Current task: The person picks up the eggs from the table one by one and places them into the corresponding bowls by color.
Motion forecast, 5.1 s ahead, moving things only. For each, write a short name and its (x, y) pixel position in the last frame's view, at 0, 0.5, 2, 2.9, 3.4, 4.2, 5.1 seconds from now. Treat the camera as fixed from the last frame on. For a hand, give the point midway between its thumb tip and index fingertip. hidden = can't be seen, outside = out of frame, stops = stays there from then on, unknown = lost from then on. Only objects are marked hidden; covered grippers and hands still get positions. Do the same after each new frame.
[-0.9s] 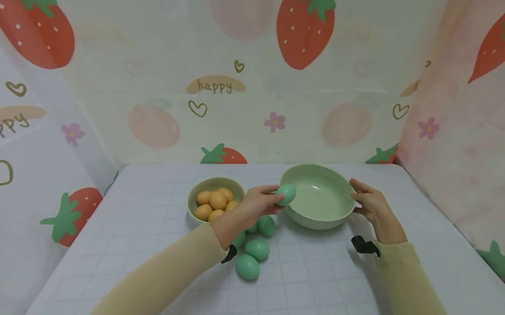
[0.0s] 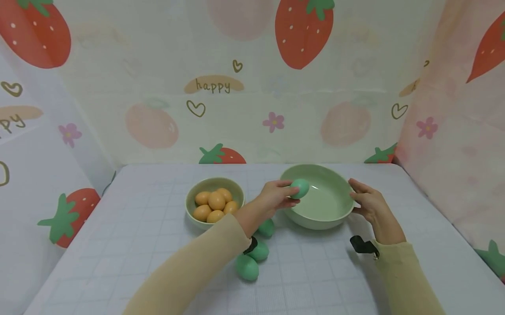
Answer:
green egg: (299, 188) (308, 188) (321, 207) stops
left hand: (290, 183) (299, 183) (314, 200) (312, 199) (309, 193) (290, 182) (261, 203)

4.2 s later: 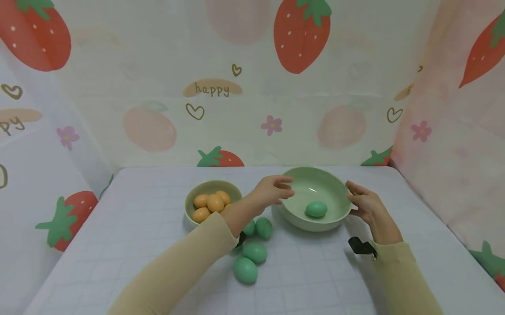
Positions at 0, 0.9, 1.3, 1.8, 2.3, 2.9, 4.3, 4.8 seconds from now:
green egg: (245, 270) (245, 270) (245, 270) (245, 270) (245, 270) (245, 270) (250, 269) (251, 255)
left hand: (288, 184) (260, 206) (252, 220) (242, 240) (241, 254) (242, 260) (246, 262) (247, 247)

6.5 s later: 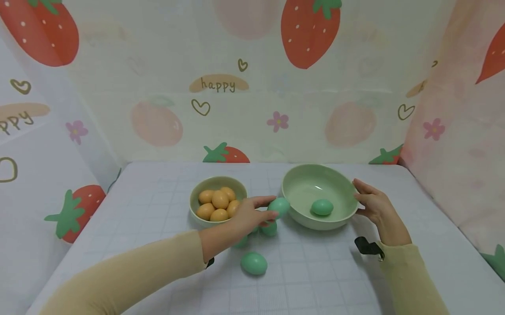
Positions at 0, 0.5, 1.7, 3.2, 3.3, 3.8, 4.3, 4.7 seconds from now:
green egg: (279, 208) (288, 199) (306, 183) (307, 193) (306, 193) (305, 192) (307, 199) (307, 199)
left hand: (273, 201) (282, 192) (298, 177) (301, 189) (299, 189) (296, 182) (287, 170) (273, 170)

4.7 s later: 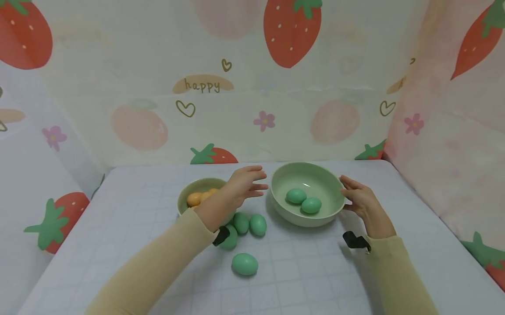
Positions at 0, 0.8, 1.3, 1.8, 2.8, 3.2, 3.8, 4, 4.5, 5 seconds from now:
green egg: (245, 264) (245, 264) (245, 264) (245, 264) (245, 264) (246, 263) (247, 261) (249, 259) (253, 247) (260, 236)
left hand: (261, 169) (246, 187) (242, 209) (244, 245) (244, 265) (247, 263) (248, 259) (250, 256) (255, 245) (261, 232)

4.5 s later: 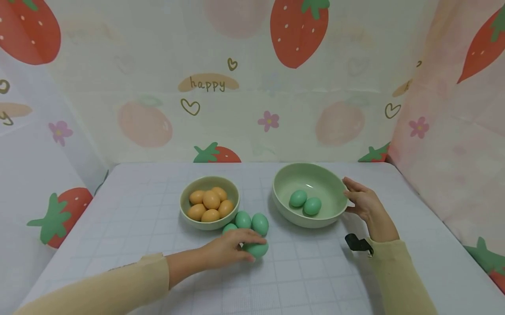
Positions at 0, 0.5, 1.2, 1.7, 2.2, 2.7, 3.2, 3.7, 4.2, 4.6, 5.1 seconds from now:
green egg: (256, 247) (263, 236) (271, 223) (277, 215) (283, 209) (290, 202) (296, 200) (302, 198) (308, 209) (309, 213) (309, 214)
left hand: (257, 244) (263, 232) (272, 220) (277, 212) (283, 206) (289, 199) (294, 196) (299, 195) (304, 205) stops

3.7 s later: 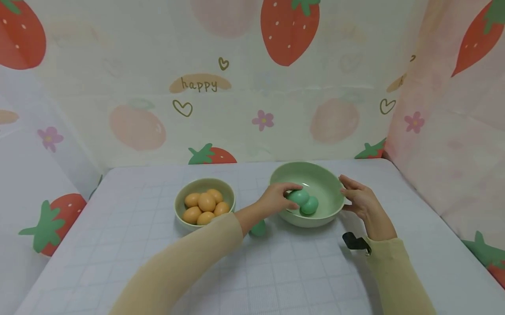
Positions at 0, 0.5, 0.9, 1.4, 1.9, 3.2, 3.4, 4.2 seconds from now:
green egg: (298, 198) (304, 208) (306, 212) (306, 214) (301, 210) stops
left hand: (295, 195) (300, 205) (301, 207) (301, 207) (296, 202) (261, 213) (260, 218) (258, 226)

